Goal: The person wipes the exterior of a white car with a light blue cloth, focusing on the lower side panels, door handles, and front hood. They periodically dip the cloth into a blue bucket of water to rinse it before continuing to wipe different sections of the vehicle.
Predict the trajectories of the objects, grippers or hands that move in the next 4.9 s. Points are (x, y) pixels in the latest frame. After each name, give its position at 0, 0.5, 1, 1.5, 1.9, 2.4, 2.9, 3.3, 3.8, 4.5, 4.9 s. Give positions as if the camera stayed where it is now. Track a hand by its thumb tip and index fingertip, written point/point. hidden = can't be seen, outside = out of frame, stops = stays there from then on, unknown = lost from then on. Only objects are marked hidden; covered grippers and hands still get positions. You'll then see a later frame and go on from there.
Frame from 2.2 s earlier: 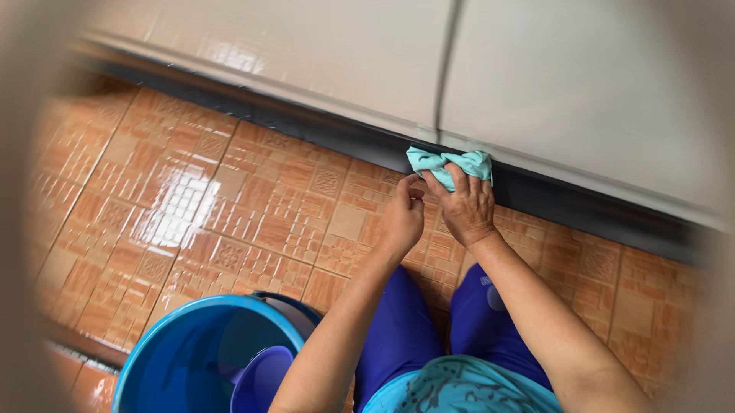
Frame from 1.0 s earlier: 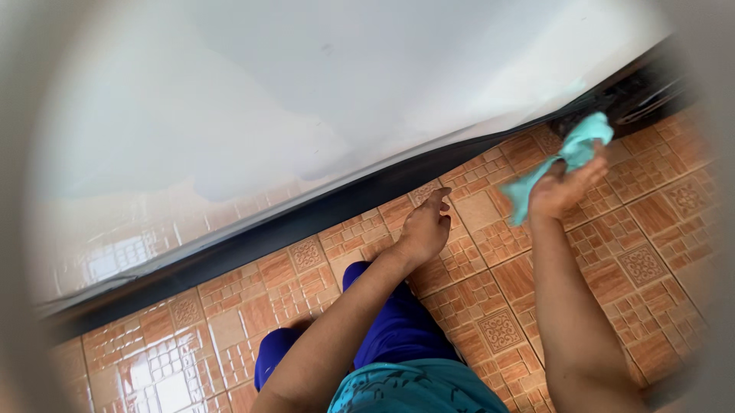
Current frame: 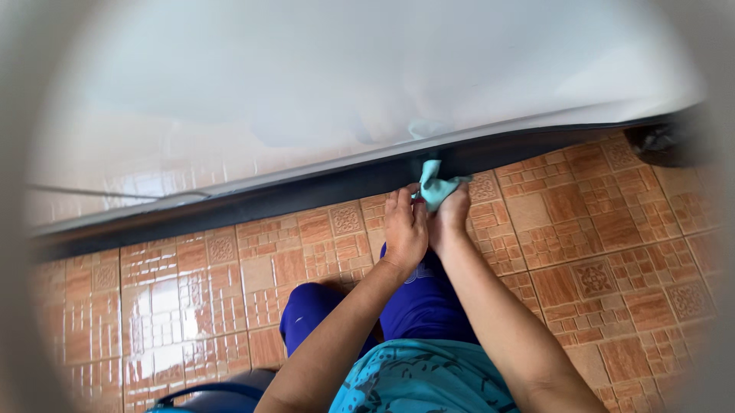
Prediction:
light blue cloth: (435, 186) (286, 232) (347, 257) (475, 216) (619, 155) (569, 161) (526, 169) (423, 168) (309, 200) (194, 224) (205, 211)
left hand: (418, 202)/(418, 185) (275, 249)/(275, 238) (302, 248)/(302, 243) (446, 225)/(442, 196) (544, 199)/(534, 163) (539, 196)/(521, 158) (472, 208)/(472, 182) (423, 205)/(417, 178) (306, 214)/(306, 200) (209, 236)/(207, 221) (205, 220)/(184, 211)
right hand: (461, 177)/(436, 175) (309, 215)/(294, 221) (337, 216)/(315, 231) (491, 193)/(499, 170) (678, 150)/(714, 134) (599, 147)/(622, 124) (552, 148)/(567, 136) (436, 160)/(441, 144) (290, 194)/(294, 181) (182, 226)/(186, 207) (173, 247)/(160, 216)

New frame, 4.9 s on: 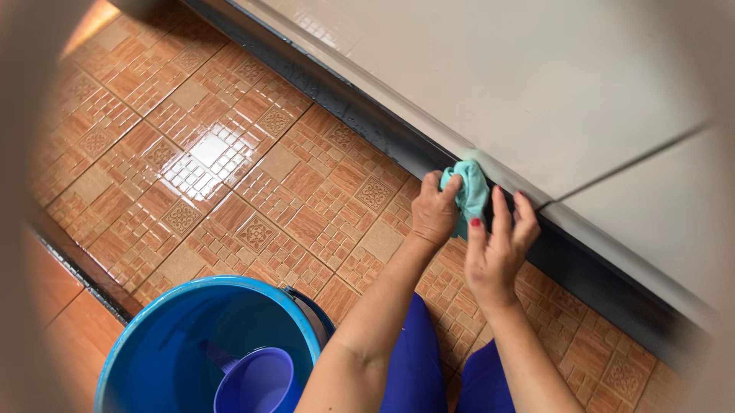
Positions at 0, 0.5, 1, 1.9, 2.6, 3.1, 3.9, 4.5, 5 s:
light blue cloth: (467, 192) (389, 139) (348, 91) (271, 35) (445, 153) (419, 172) (664, 377) outside hidden
left hand: (452, 194)/(459, 177) (367, 130)/(348, 110) (359, 104)/(330, 92) (276, 53)/(250, 24) (439, 191)/(444, 158) (425, 179)/(404, 162) (636, 347)/(637, 310) outside/(680, 388) unknown
right hand: (474, 220)/(496, 190) (441, 204)/(448, 178) (358, 137)/(353, 111) (391, 170)/(386, 148) (440, 174)/(435, 151) (474, 186)/(468, 166) (708, 400)/outside outside/(726, 407) unknown

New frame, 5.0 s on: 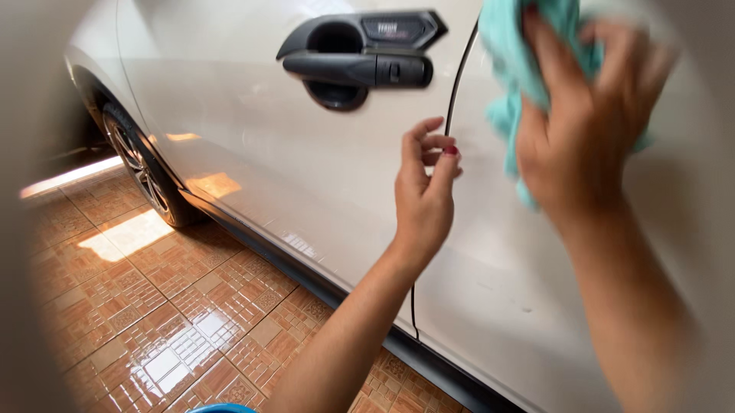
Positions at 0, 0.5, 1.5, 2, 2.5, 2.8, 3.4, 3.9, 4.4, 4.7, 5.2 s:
light blue cloth: (534, 69) (431, 166) outside outside outside outside (157, 13) outside outside (103, 3) (125, 70)
left hand: (447, 152)/(440, 122) (385, 164)/(382, 147) (326, 83)/(315, 59) (290, 50)/(290, 45) (228, 21)/(231, 12) (174, 10)/outside (128, 22)/(131, 15) outside outside (50, 26)/(52, 18) (73, 87)/(80, 83)
right hand: (537, 99)/(534, 48) (437, 181)/(410, 152) (334, 6)/outside (306, 5)/outside (251, 5)/outside (200, 17)/outside (146, 26)/(139, 9) outside outside (95, 16)/(88, 5) (114, 78)/(106, 76)

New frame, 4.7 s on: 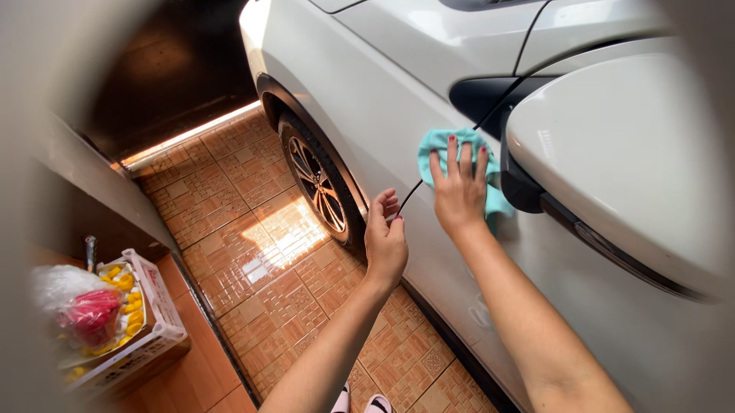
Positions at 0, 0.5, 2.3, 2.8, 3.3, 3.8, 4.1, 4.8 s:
light blue cloth: (459, 161) (432, 223) (581, 312) (669, 365) outside outside outside outside
left hand: (397, 218)/(393, 193) (372, 249)/(374, 233) (450, 249)/(469, 234) (521, 319)/(545, 309) outside outside outside outside
right hand: (441, 179)/(433, 156) (417, 234)/(403, 222) (545, 304)/(576, 315) (634, 368)/(662, 355) outside outside outside outside

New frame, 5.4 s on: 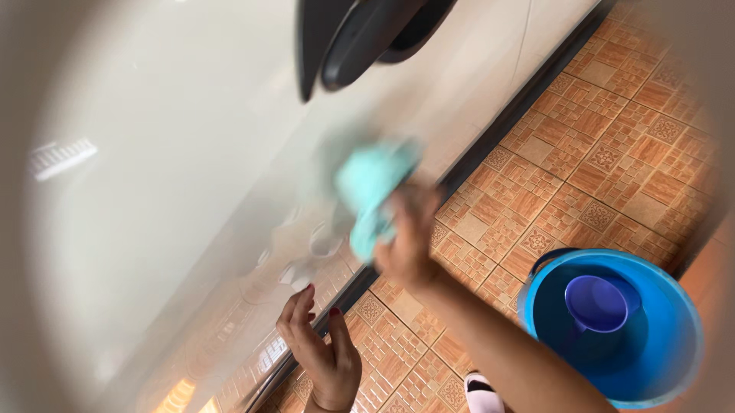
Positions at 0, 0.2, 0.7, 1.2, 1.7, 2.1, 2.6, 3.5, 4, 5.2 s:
light blue cloth: (376, 186) (375, 116) (273, 246) (229, 345) outside outside outside outside (264, 362) (286, 334)
left hand: (334, 312)/(312, 288) (314, 333)/(292, 310) (311, 359)/(298, 350) (269, 410)/(262, 409) outside outside outside outside outside (277, 408)/(259, 410)
right hand: (361, 215)/(373, 185) (356, 169)/(369, 128) (285, 266)/(262, 270) (252, 342)/(221, 360) outside outside outside outside (275, 369)/(256, 382) (287, 353)/(287, 341)

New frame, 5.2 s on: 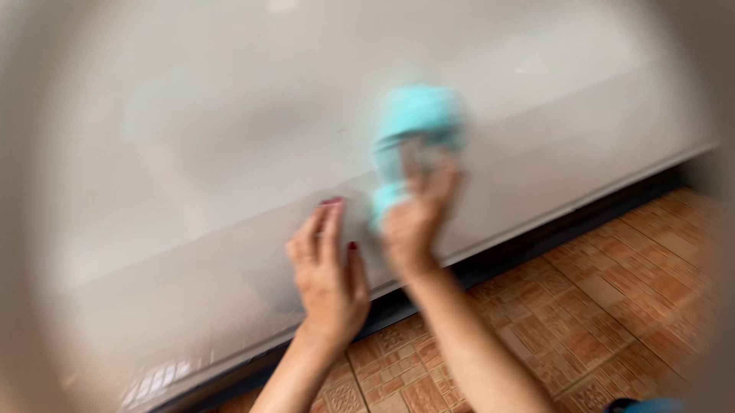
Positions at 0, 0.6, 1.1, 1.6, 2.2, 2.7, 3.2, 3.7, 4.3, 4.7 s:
light blue cloth: (416, 138) outside (572, 125) (723, 102) (520, 170) (359, 271) (317, 308) (463, 251) (671, 179) (620, 196)
left hand: (347, 244)/(338, 203) (597, 120)/(628, 73) (602, 154)/(631, 113) (595, 189)/(624, 159) (503, 230)/(514, 201) (363, 322)/(357, 295) (339, 340)/(329, 328) (467, 284)/(465, 264) (603, 233)/(610, 201) (582, 233)/(588, 206)
right hand: (396, 180)/(413, 146) outside (566, 158)/(589, 125) (700, 124)/outside (496, 194)/(522, 169) (360, 291)/(355, 275) (332, 325)/(325, 322) (475, 264)/(464, 262) (663, 197)/(660, 173) (629, 192)/(637, 180)

